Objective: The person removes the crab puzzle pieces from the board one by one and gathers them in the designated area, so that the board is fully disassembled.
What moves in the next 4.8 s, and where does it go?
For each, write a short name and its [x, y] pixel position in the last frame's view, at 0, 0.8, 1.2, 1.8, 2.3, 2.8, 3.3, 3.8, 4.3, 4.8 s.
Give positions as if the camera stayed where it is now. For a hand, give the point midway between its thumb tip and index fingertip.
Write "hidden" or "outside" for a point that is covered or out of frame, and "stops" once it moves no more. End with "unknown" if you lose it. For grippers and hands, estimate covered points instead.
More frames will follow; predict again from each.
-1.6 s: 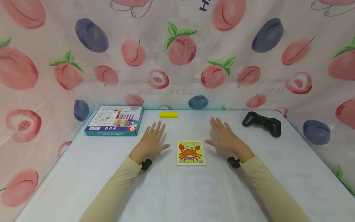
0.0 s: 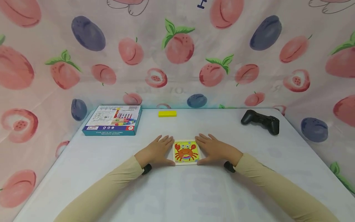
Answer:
red claw puzzle piece: [178, 146] [178, 146] [178, 146] [178, 146] [170, 144] [170, 145] [171, 144] [175, 138] [193, 122] [200, 123]

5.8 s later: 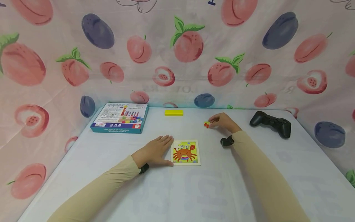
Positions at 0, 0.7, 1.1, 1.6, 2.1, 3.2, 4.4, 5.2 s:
right hand: [210, 124] [209, 125] [208, 126] [190, 141] [183, 146] [184, 145] [185, 144] [188, 143]

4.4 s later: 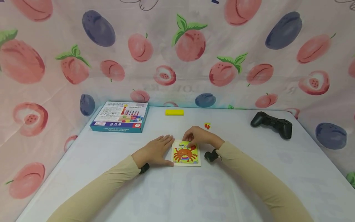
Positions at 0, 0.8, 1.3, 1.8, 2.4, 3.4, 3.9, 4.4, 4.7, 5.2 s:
yellow puzzle piece with crab eyes: [185, 145] [185, 145] [185, 145] [185, 145] [192, 139] [219, 126] [218, 125] [217, 125] stops
right hand: [186, 144] [189, 143] [187, 144] [187, 143] [196, 138] [222, 125] [221, 124] [219, 125] [220, 125] [214, 125]

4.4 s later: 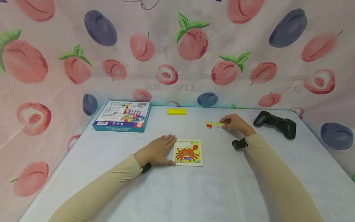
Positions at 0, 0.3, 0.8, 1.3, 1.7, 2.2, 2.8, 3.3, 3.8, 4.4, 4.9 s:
yellow puzzle piece with crab eyes: [220, 125] [220, 124] [218, 124] [215, 124] [210, 124] [215, 127] [215, 127] [213, 124] stops
right hand: [222, 125] [222, 125] [217, 125] [212, 125] [208, 125] [215, 126] [216, 127] [214, 125] [214, 125] [210, 129] [195, 145]

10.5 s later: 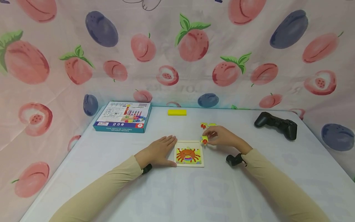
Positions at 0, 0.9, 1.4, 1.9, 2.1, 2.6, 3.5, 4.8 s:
red claw puzzle piece: [204, 141] [227, 126] [223, 126] [222, 126] [223, 127] [223, 127] hidden [223, 126]
right hand: [206, 140] [228, 126] [225, 126] [224, 126] [224, 126] [225, 127] [214, 129] [183, 153]

